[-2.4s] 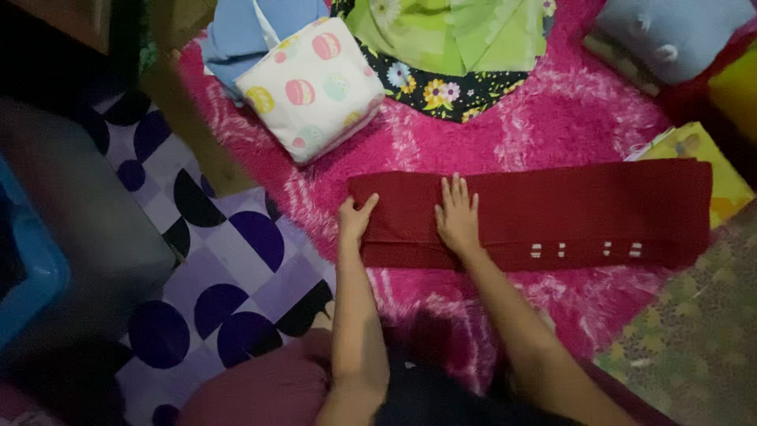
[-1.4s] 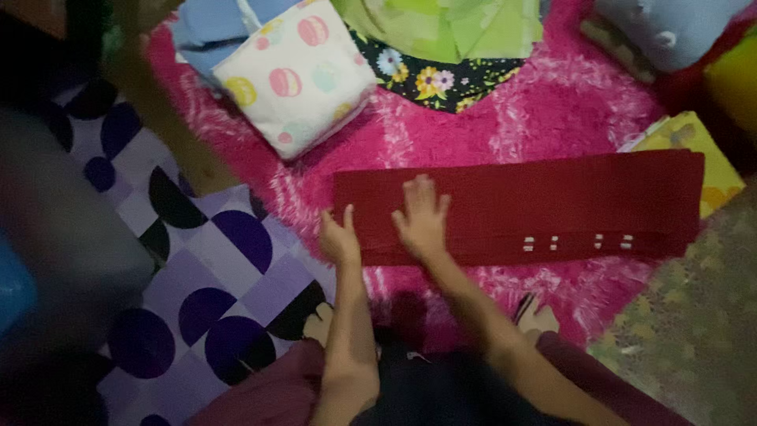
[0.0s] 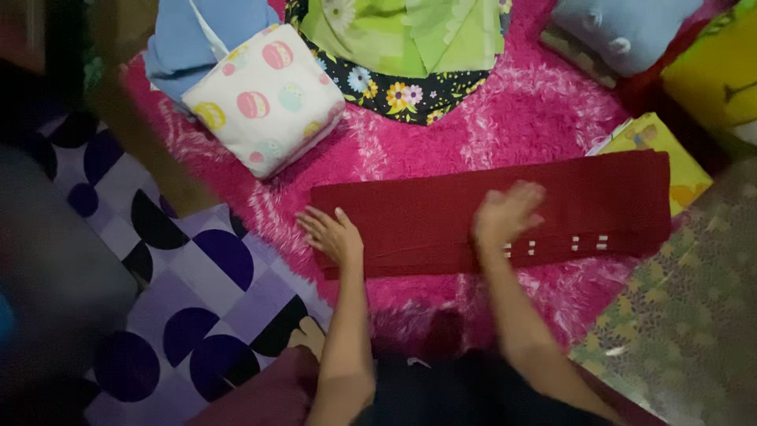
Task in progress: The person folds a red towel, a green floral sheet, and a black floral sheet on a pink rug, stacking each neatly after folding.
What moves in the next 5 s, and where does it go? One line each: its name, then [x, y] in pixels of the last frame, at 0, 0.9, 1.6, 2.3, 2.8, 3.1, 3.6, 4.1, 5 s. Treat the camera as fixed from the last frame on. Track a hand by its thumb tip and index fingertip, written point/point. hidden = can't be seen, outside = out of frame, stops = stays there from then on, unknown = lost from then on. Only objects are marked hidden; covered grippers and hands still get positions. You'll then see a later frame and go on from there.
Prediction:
red towel: [490, 218] [494, 216] [433, 212] [428, 212] [427, 211] [428, 213] [434, 215] [436, 209] [501, 204]
left hand: [338, 206]/[305, 204] [330, 205]/[310, 214] [278, 216]/[254, 211] [396, 199]/[368, 180] [388, 205]/[364, 184] [370, 206]/[343, 188] [286, 228]/[251, 238] [312, 217]/[301, 207] [439, 185]/[424, 157]
right hand: [494, 190]/[530, 181] [395, 212]/[409, 182] [382, 202]/[395, 172] [509, 179]/[540, 162] [529, 164]/[552, 142] [446, 176]/[471, 149] [361, 230]/[368, 197] [365, 224]/[373, 199] [520, 192]/[517, 181]

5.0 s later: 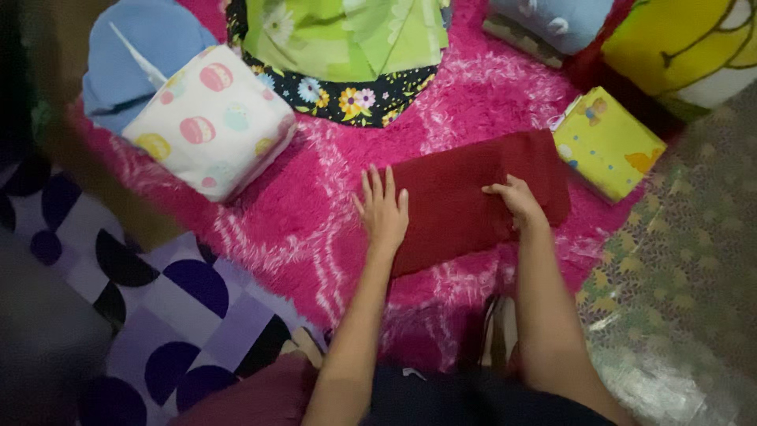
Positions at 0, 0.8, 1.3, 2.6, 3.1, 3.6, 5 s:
red towel: [470, 202] [472, 197] [474, 193] [468, 198] [487, 188] [487, 191] [480, 194]
left hand: [405, 192]/[386, 166] [424, 184]/[405, 154] [417, 195]/[404, 169] [434, 199]/[414, 171] [466, 185]/[451, 154] [423, 147]/[408, 131] [433, 181]/[407, 150]
right hand: [487, 188]/[484, 177] [505, 170]/[511, 187] [440, 182]/[456, 154] [485, 192]/[503, 178] [545, 177]/[553, 161] [553, 168]/[570, 148] [507, 163]/[525, 133]

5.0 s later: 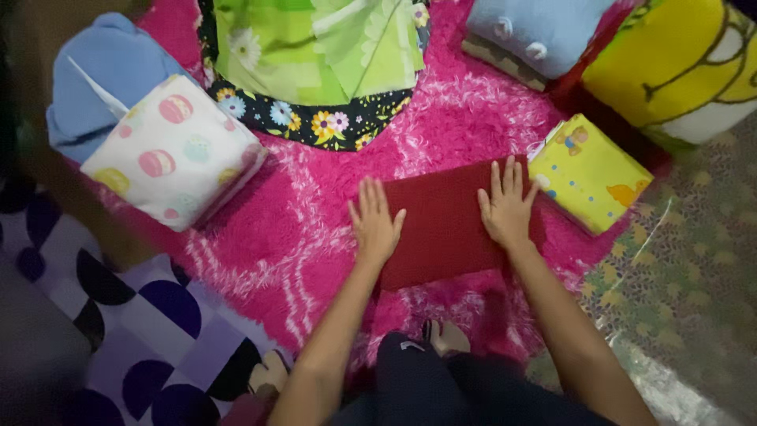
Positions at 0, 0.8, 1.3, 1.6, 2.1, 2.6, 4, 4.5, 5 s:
red towel: [450, 222] [417, 224] [450, 212] [465, 220] [463, 228] [430, 202] [432, 216] [438, 209] [434, 219]
left hand: [402, 209]/[373, 178] [364, 210]/[358, 196] [460, 204]/[446, 165] [487, 200]/[493, 169] [433, 200]/[407, 197] [377, 204]/[361, 201] [388, 178]/[374, 191] [393, 170]/[373, 154] [417, 194]/[400, 165]
right hand: [478, 190]/[495, 159] [420, 207]/[426, 181] [468, 192]/[451, 187] [485, 235]/[495, 199] [498, 230]/[506, 219] [470, 178]/[475, 166] [482, 173]/[484, 183] [485, 163]/[496, 155] [459, 186]/[475, 162]

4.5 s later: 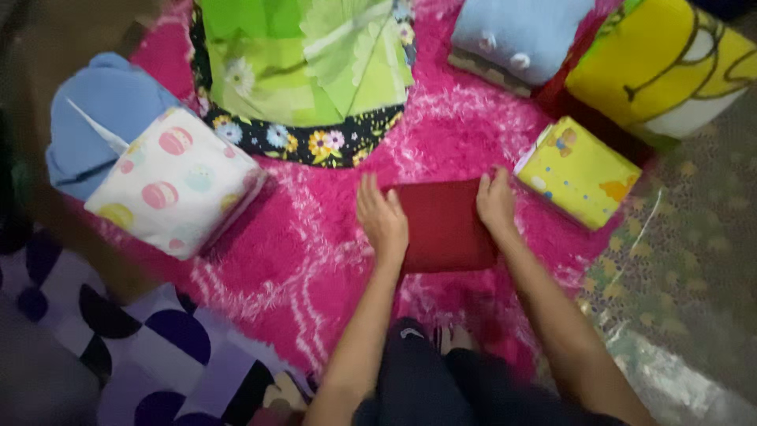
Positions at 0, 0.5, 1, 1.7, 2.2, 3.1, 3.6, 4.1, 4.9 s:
red towel: [442, 226] [439, 236] [436, 238] [424, 168] [448, 181] [604, 165] [592, 154] [597, 160] [539, 181]
left hand: [396, 192]/[375, 177] [421, 213]/[402, 185] [391, 226]/[379, 238] [377, 171]/[359, 164] [408, 163]/[392, 176] [545, 140]/[532, 126] [531, 147]/[519, 146] [454, 175]/[441, 164] [310, 180]/[294, 162]
right hand: [485, 177]/[495, 168] [461, 201]/[475, 177] [470, 223]/[475, 212] [466, 162]/[475, 144] [479, 173]/[488, 168] [639, 178]/[656, 178] [623, 173]/[627, 186] [560, 160]/[617, 136] [379, 206]/[384, 178]

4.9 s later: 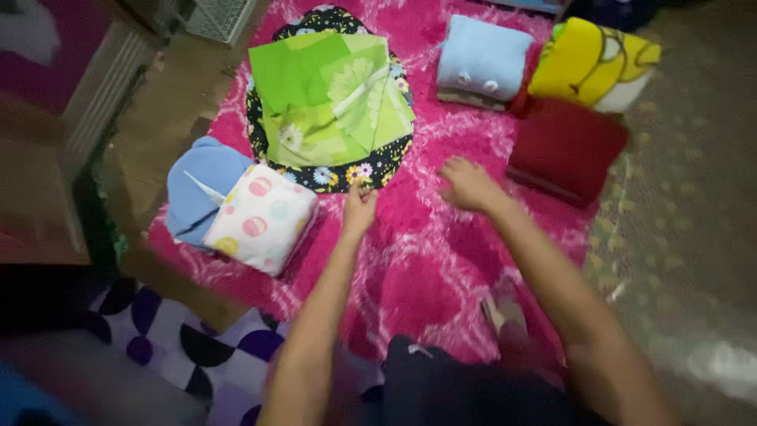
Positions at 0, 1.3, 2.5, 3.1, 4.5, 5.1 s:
green floral sheet: [331, 98] [343, 108] [374, 130] [380, 189] [415, 261] [439, 245]
left hand: [374, 192]/[359, 180] [334, 160]/[325, 154] [432, 200]/[426, 188] [396, 242]/[395, 235] [411, 273]/[411, 271] [471, 334]/[471, 329]
right hand: [440, 195]/[440, 174] [395, 212]/[392, 211] [419, 175]/[430, 149] [439, 271]/[434, 250] [379, 253]/[384, 227] [424, 265]/[415, 258]

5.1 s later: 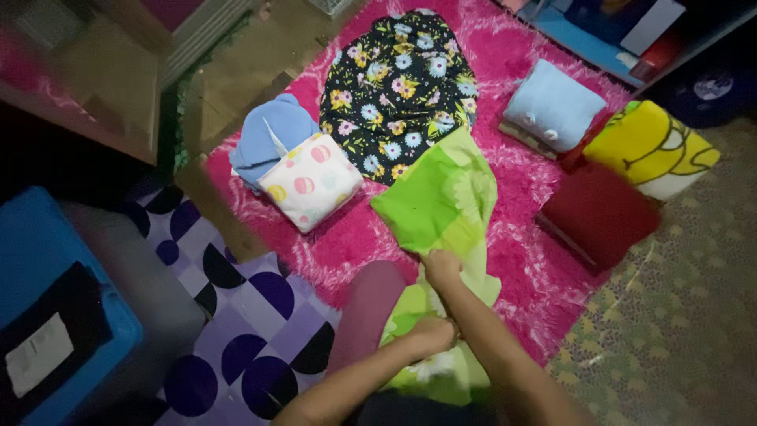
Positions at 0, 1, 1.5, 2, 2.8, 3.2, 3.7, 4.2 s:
green floral sheet: [447, 254] [444, 228] [456, 131] [417, 250] [420, 248] [403, 248] [412, 240] [457, 235]
left hand: [455, 340]/[455, 335] [413, 312]/[401, 296] [387, 224]/[377, 216] [419, 338]/[403, 322] [381, 280]/[368, 265] [446, 294]/[422, 242] [421, 292]/[430, 270] [447, 322]/[449, 294]
right hand: [429, 267]/[423, 259] [452, 236]/[447, 233] [571, 99]/[565, 82] [498, 264]/[494, 260] [499, 262]/[502, 250] [453, 232]/[454, 223] [517, 186]/[504, 173] [594, 192]/[597, 193]

